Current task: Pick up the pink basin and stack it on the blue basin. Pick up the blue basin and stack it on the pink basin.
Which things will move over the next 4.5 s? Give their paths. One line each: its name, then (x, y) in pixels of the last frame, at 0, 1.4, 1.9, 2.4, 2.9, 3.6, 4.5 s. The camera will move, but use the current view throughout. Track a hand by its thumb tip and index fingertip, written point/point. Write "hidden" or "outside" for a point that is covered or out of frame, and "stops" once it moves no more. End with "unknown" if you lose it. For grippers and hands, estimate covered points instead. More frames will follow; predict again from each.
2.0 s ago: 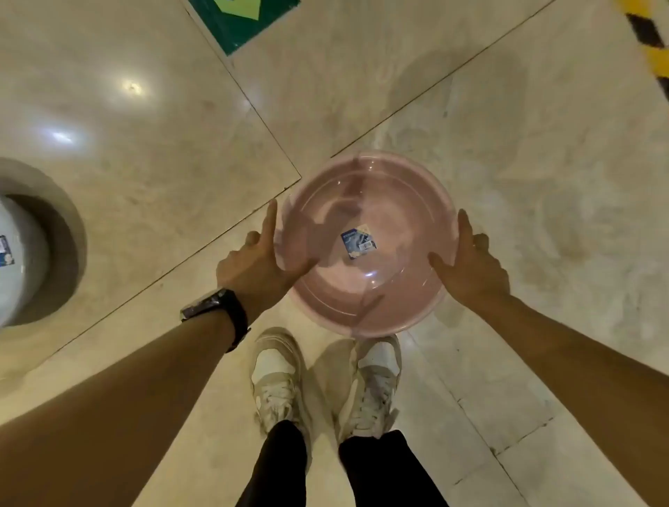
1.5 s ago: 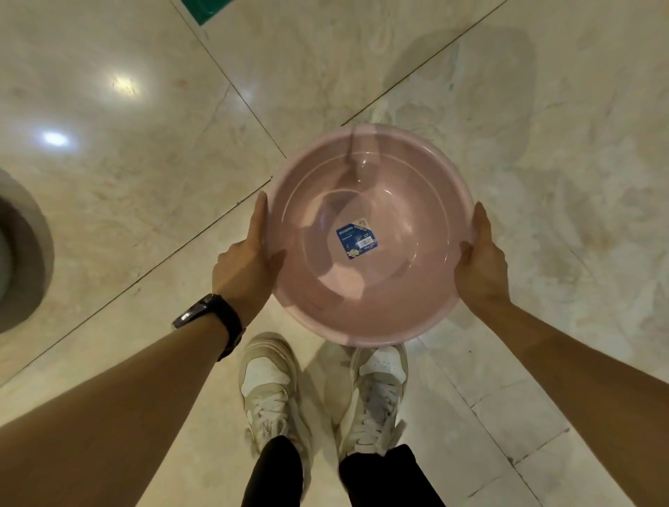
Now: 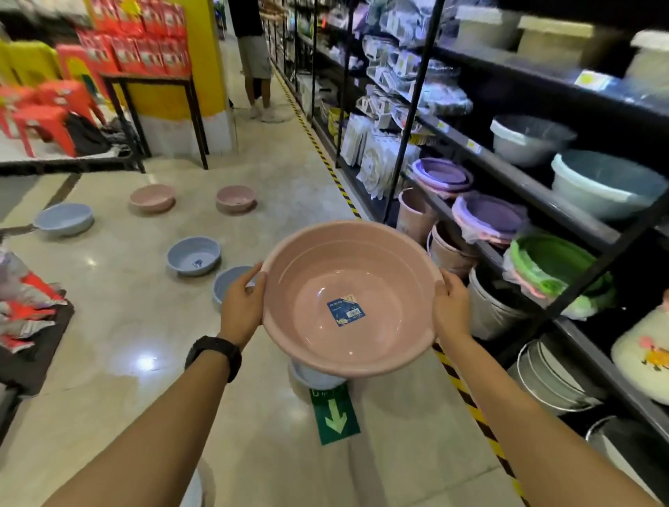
pink plastic basin: (351, 298) (323, 347) (323, 354) (321, 354) stops
left hand: (265, 269)/(266, 262) (288, 339)/(286, 335) (290, 349)/(287, 345) (290, 349)/(288, 344) (294, 341)/(280, 332) (248, 188)/(223, 158) outside
right hand: (441, 281)/(436, 270) (359, 341)/(358, 337) (356, 349)/(355, 344) (354, 352)/(354, 348) (346, 341)/(353, 333) (292, 181)/(290, 149) outside

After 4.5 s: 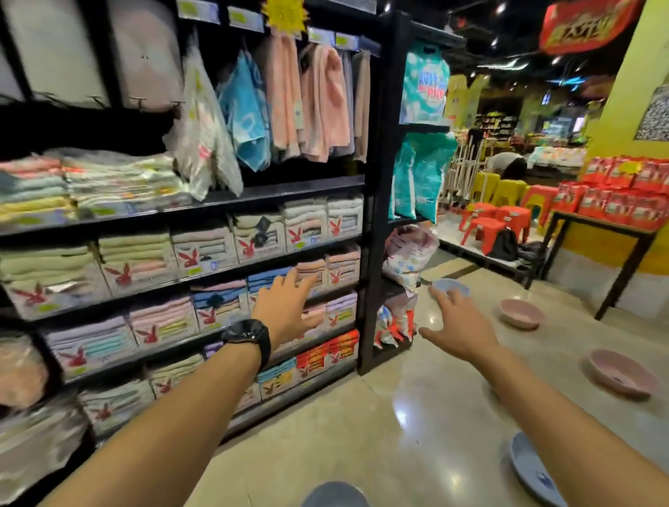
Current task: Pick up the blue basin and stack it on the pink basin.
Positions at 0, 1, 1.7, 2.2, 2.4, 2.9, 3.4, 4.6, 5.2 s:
blue plastic basin: (334, 497) (334, 497) (334, 497) (334, 497) outside (369, 471) (454, 382) outside outside
left hand: (324, 313)/(317, 272) (357, 308)/(362, 286) (334, 433)/(340, 418) (315, 480)/(319, 470) (316, 486)/(322, 482) (355, 437)/(362, 434) (439, 343)/(448, 342) outside outside
right hand: (420, 326)/(432, 285) (415, 352)/(439, 340) (368, 492)/(388, 501) outside outside outside (532, 466)/(540, 454) outside outside

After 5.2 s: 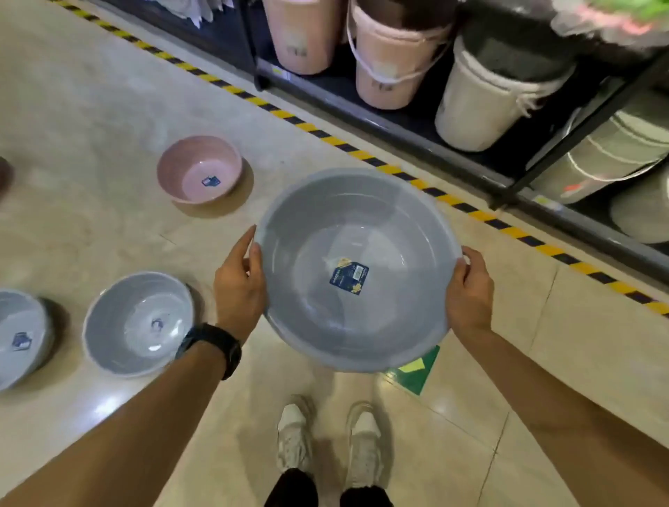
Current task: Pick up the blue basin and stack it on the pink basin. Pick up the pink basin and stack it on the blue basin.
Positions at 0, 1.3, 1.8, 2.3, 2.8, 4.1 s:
blue plastic basin: (358, 269) (344, 317) (347, 318) (347, 318) (347, 318) hidden
left hand: (256, 241)/(255, 224) (297, 309)/(292, 295) (298, 297)/(281, 264) (146, 11)/outside unknown
right hand: (464, 258)/(458, 248) (395, 319)/(398, 318) (399, 294)/(412, 274) (383, 22)/outside unknown

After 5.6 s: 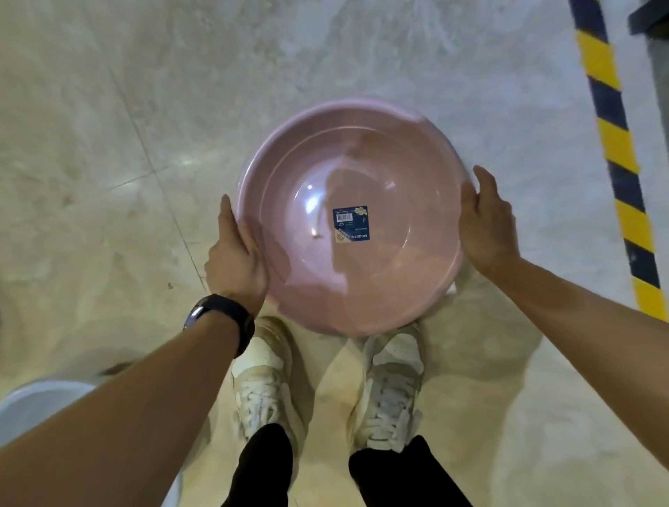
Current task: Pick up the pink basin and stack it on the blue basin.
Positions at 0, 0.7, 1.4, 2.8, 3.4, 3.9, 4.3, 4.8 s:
pink plastic basin: (353, 217) hidden hidden hidden hidden outside outside outside

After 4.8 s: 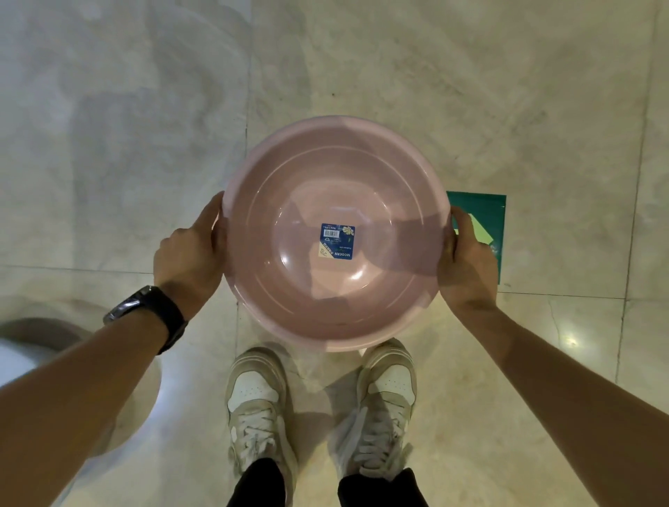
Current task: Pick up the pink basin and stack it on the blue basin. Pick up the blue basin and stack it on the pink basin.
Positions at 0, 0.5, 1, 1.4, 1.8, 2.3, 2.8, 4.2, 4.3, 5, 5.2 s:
blue plastic basin: (17, 364) (17, 364) (17, 364) (17, 364) (17, 364) (17, 364) (17, 364) (17, 364) outside outside hidden
left hand: (221, 216)/(221, 191) (231, 201)/(195, 168) unknown
right hand: (449, 224)/(452, 207) (433, 188)/(465, 148) unknown

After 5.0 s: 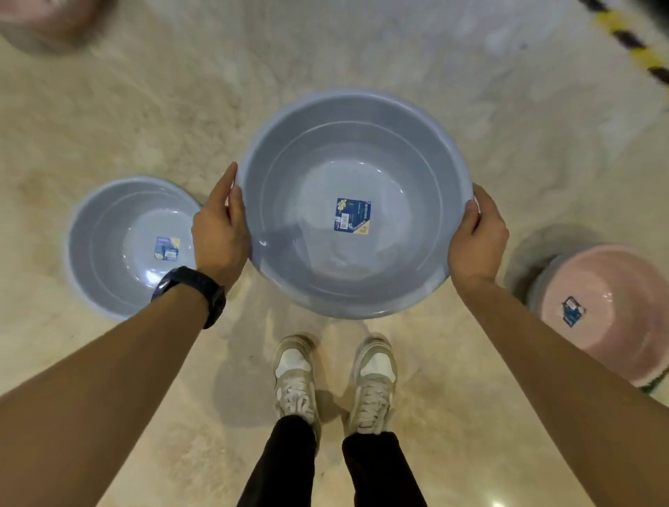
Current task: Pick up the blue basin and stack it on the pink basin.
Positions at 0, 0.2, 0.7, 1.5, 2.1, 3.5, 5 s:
blue plastic basin: (354, 203) (387, 131) hidden hidden hidden (649, 320) outside
left hand: (234, 186)/(234, 165) (180, 71)/(182, 48) unknown
right hand: (477, 207)/(469, 185) (609, 121)/(587, 91) unknown

